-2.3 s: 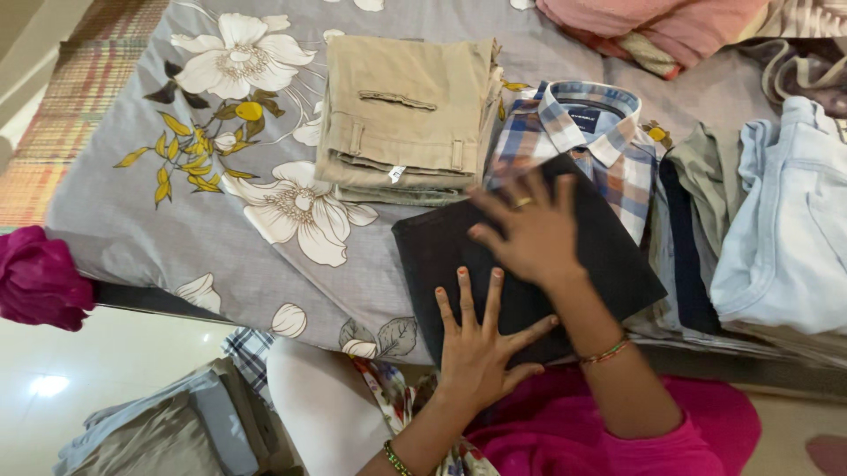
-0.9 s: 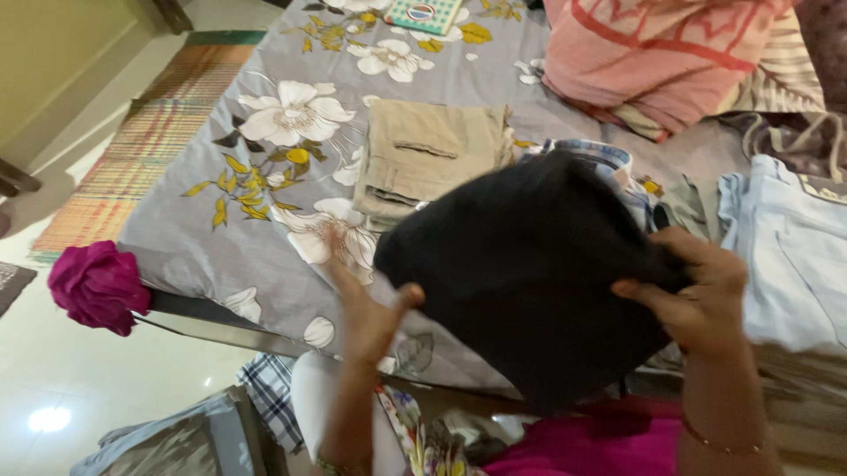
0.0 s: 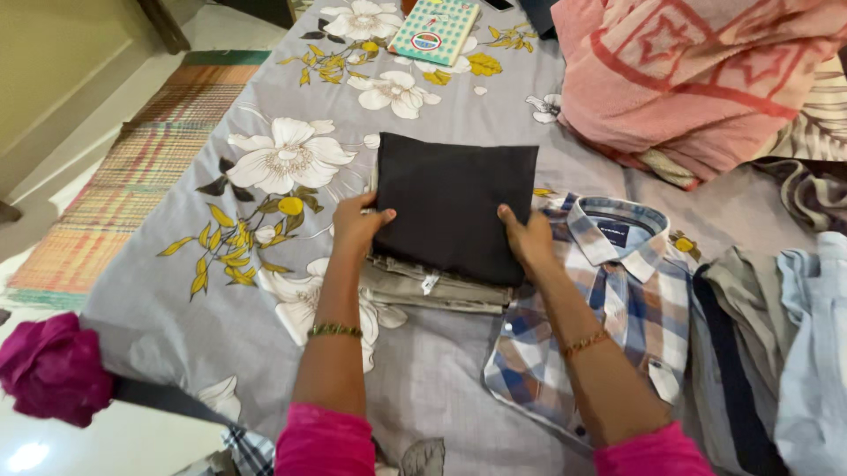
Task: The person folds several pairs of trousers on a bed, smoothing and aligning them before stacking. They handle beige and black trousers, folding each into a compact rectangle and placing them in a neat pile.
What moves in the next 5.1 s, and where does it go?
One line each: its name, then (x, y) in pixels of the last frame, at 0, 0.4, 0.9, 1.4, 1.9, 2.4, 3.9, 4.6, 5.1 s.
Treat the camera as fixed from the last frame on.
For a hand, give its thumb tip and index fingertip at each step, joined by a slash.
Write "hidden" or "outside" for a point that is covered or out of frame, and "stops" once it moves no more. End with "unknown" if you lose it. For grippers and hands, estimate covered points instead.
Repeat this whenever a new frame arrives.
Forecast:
black folded trousers: (453, 206) (456, 213) (458, 216) (435, 218) (346, 304) (338, 300) (330, 305) (339, 294) (339, 292)
stack of folded khaki trousers: (434, 283) (434, 283) (430, 275) (412, 293) (355, 442) (361, 456) (364, 444) (360, 424) (374, 410)
left hand: (394, 215)/(383, 190) (390, 223)/(364, 204) (388, 219)/(393, 222) (363, 242)/(356, 222) (271, 382)/(264, 345) (263, 377)/(265, 344) (251, 378)/(263, 353) (267, 369)/(258, 346) (370, 346)/(305, 289)
right hand: (502, 207)/(514, 206) (499, 235)/(533, 228) (496, 235)/(524, 231) (497, 258)/(486, 258) (416, 331)/(419, 290) (416, 329)/(415, 285) (427, 341)/(411, 306) (435, 332)/(420, 297) (430, 330)/(421, 301)

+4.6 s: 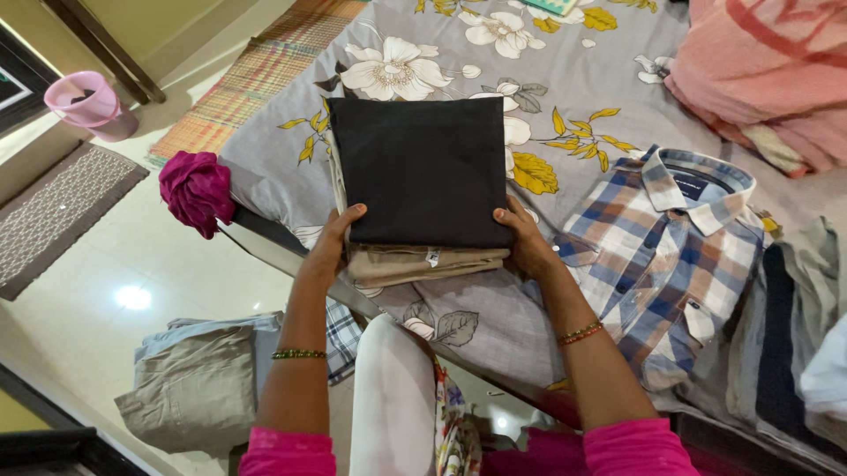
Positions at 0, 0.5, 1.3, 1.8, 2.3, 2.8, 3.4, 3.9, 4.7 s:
black folded trousers: (422, 172) (420, 175) (419, 183) (419, 183) (419, 183) (423, 188) (480, 144) (546, 153) (559, 132)
stack of folded khaki trousers: (423, 263) (435, 266) (432, 266) (432, 266) (432, 266) (422, 276) (459, 241) (503, 228) (522, 191)
left hand: (359, 210)/(351, 204) (445, 199)/(403, 144) (458, 220)/(421, 166) (455, 217)/(424, 170) (426, 212)/(391, 168) (372, 187)/(342, 170) (424, 142)/(401, 101) (488, 141)/(475, 124) (315, 261)/(287, 251)
right hand: (497, 210)/(489, 192) (493, 212)/(488, 198) (406, 169)/(411, 137) (456, 124)/(431, 113) (450, 171)/(474, 118) (472, 177)/(486, 166) (537, 164)/(537, 149) (584, 166)/(601, 149) (379, 238)/(370, 208)

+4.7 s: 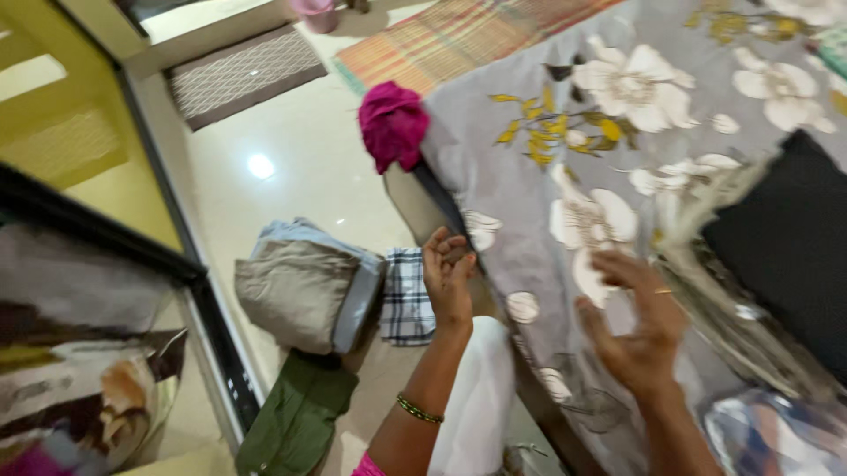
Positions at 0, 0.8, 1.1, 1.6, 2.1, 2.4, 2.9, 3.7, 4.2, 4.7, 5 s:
beige trousers: (298, 291) (298, 291) (296, 280) (306, 290) (276, 301) (350, 310) (656, 309) (677, 335) (592, 307) (630, 318) (639, 309)
left hand: (469, 255)/(445, 230) (345, 326)/(364, 322) (311, 330)/(335, 326) (316, 319)/(320, 322) (286, 339)/(294, 317) (283, 357)/(287, 322) (540, 232)/(537, 214) (655, 352)/(648, 307) (446, 198)/(431, 191) (621, 312)/(618, 277) (671, 360)/(679, 344)
right hand: (582, 291)/(596, 259) (356, 330)/(349, 306) (354, 328)/(347, 310) (384, 277)/(371, 293) (398, 282)/(365, 298) (511, 276)/(482, 262) (772, 409)/(790, 374) (700, 392)/(757, 359) (745, 434)/(804, 411) (762, 449)/(832, 442) (721, 409)/(734, 392)

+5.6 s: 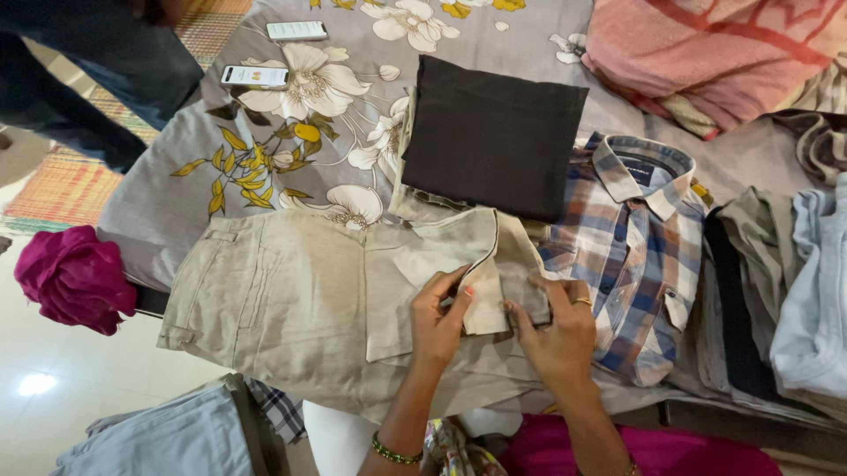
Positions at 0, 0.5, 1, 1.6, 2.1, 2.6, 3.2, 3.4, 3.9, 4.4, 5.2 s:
beige trousers: (360, 307) (361, 305) (354, 309) (360, 304) (359, 304) (358, 312) (365, 311) (359, 309) (356, 312) (355, 313) (442, 295)
left hand: (471, 290)/(471, 268) (487, 303)/(476, 265) (505, 290)/(505, 272) (521, 306)/(527, 285) (533, 301)/(542, 275) (422, 283)/(411, 277) (171, 322)/(171, 300) (130, 313)/(111, 278) (176, 314)/(151, 294) (192, 281)/(156, 286) (307, 251)/(272, 232)
right hand: (516, 304)/(534, 279) (518, 304)/(531, 278) (521, 297)/(541, 274) (528, 294)/(545, 279) (543, 297)/(556, 282) (538, 310)/(543, 282) (483, 378)/(483, 324) (525, 370)/(492, 329) (531, 394)/(510, 348) (506, 360)/(502, 301) (599, 360)/(607, 279)

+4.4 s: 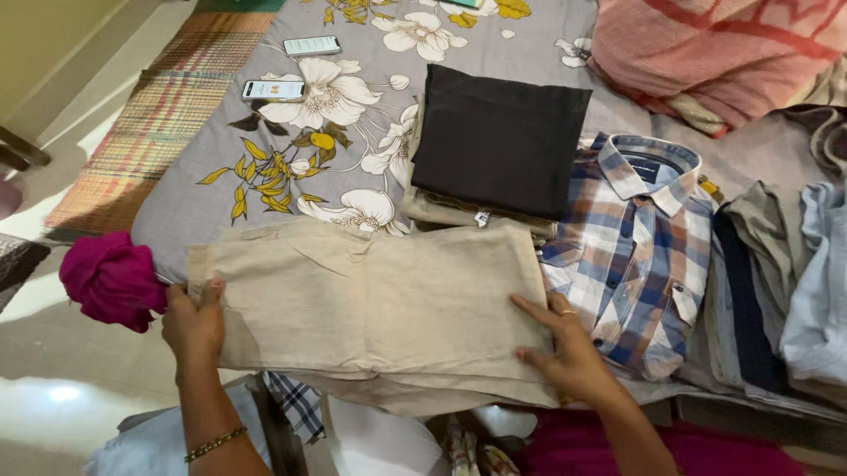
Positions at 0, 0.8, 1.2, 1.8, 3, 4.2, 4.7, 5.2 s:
beige trousers: (373, 307) (457, 288) (472, 300) (362, 283) (365, 289) (450, 299) (453, 293) (426, 289)
left hand: (222, 278)/(189, 284) (328, 248)/(296, 230) (503, 333)/(481, 277) (348, 340)/(326, 317) (471, 352)/(471, 314) (285, 278)/(266, 271) (303, 279)/(260, 269) (247, 263)/(215, 256)
right hand: (519, 351)/(515, 294) (612, 350)/(617, 270) (629, 372)/(634, 270) (269, 305)/(287, 218) (600, 285)/(513, 250) (534, 342)/(534, 316) (565, 349)/(568, 323) (615, 363)/(604, 334)

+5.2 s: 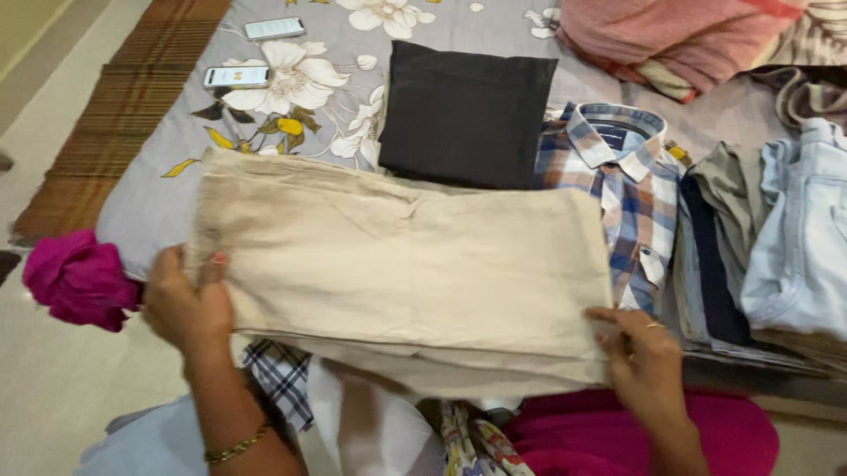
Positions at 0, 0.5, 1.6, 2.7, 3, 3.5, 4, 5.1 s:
beige trousers: (410, 271) (405, 276) (407, 280) (415, 276) (415, 276) (419, 287) (368, 276) (303, 281)
left hand: (225, 256)/(191, 251) (344, 230)/(311, 207) (359, 237)/(329, 203) (453, 296)/(421, 252) (452, 320)/(414, 262) (410, 374)/(439, 322) (386, 359)/(370, 328) (345, 365)/(329, 356)
right hand: (601, 332)/(590, 305) (551, 220)/(552, 196) (572, 225)/(574, 209) (473, 298)/(472, 253) (511, 266)/(521, 220) (562, 347)/(581, 348) (407, 259)/(404, 251) (401, 229)/(405, 208)

